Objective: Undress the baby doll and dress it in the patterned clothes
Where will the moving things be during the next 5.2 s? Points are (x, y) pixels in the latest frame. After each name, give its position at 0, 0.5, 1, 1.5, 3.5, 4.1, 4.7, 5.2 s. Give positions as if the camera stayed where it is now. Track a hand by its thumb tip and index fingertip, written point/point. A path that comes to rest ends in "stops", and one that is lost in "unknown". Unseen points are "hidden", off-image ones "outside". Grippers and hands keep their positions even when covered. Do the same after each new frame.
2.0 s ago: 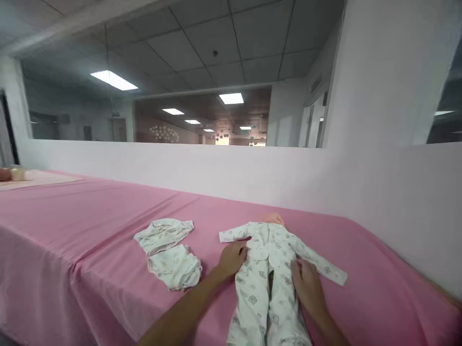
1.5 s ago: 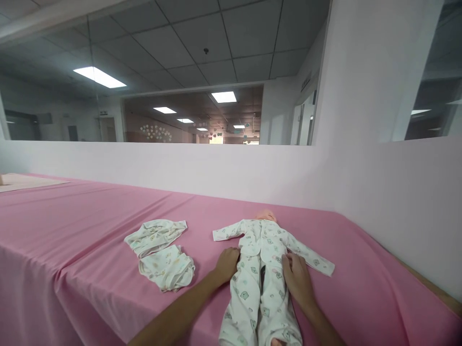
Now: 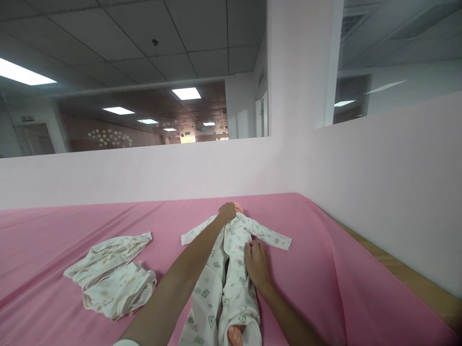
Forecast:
left hand: (238, 213)/(233, 211) (240, 214)/(234, 214) (238, 217)/(238, 213) (230, 224)/(230, 222) (241, 218)/(242, 218) (231, 228)/(226, 224) (224, 231)/(225, 231) unknown

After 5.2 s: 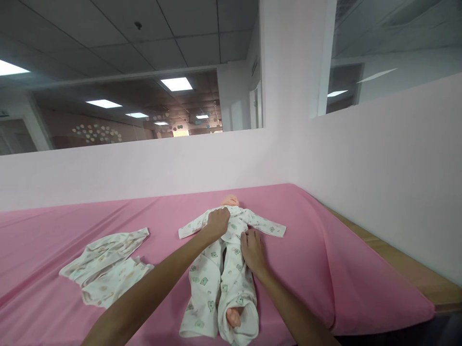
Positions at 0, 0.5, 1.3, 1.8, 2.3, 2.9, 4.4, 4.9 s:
green-patterned baby shirt: (232, 221) (233, 221) (240, 220) (238, 220) (247, 222) (249, 224) (251, 224) (248, 221)
right hand: (245, 233)/(243, 237) (245, 233)/(243, 236) (249, 229)/(247, 221) (247, 231)/(246, 224) (275, 221)/(278, 219) (279, 226)/(282, 230) (210, 220)/(206, 218) (208, 222)/(210, 214)

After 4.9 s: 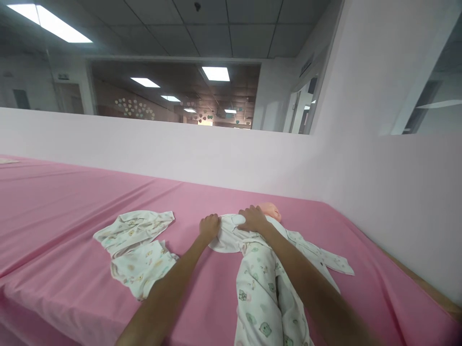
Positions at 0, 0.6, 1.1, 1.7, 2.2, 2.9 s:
baby doll: (266, 236) (271, 237) (262, 244) (260, 241) (256, 241) (255, 241)
green-patterned baby shirt: (287, 239) (235, 236) (302, 253) (307, 264) (313, 271) (324, 281)
left hand: (219, 218)/(217, 223) (220, 221)/(217, 227) (219, 217)/(220, 221) (290, 233)/(293, 235) (284, 242)/(290, 240) (320, 269)/(318, 259)
right hand: (238, 227)/(240, 218) (247, 218)/(249, 211) (246, 224)/(246, 214) (338, 265)/(338, 268) unknown

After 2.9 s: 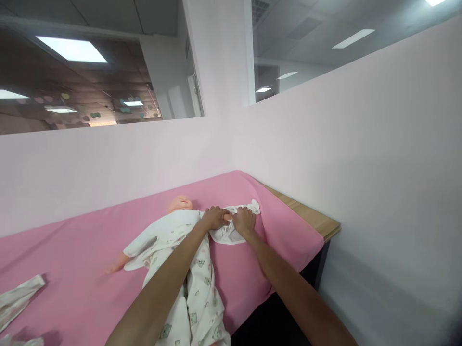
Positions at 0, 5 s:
baby doll: (180, 232) (152, 235)
green-patterned baby shirt: (232, 229) (255, 207)
green-patterned baby pants: (188, 286) (178, 283)
left hand: (229, 222)/(228, 215) (148, 237)/(151, 239)
right hand: (237, 212)/(238, 212) (188, 238)/(191, 218)

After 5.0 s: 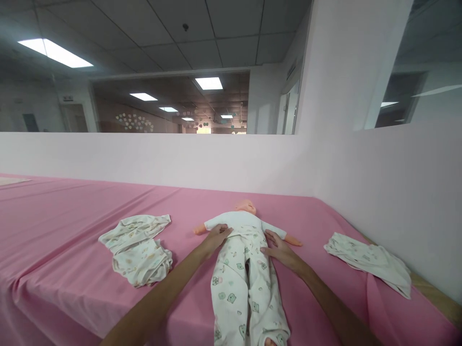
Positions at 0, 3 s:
green-patterned baby pants: (247, 281) outside
left hand: (234, 227)/(232, 229) outside/(214, 330)

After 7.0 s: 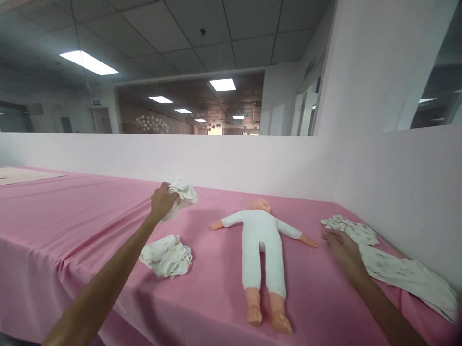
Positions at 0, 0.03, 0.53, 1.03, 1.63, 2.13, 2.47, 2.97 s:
yellow-patterned baby shirt: (180, 195) (185, 191) (255, 240) (230, 264) (251, 256) (242, 271) (225, 279) (241, 240)
left hand: (177, 195)/(171, 188) (182, 193)/(176, 185) (251, 238)/(249, 211) (241, 215)/(240, 234) (202, 199)/(206, 207) (172, 224)/(167, 233) (190, 199)/(186, 205) (226, 213)/(227, 213)

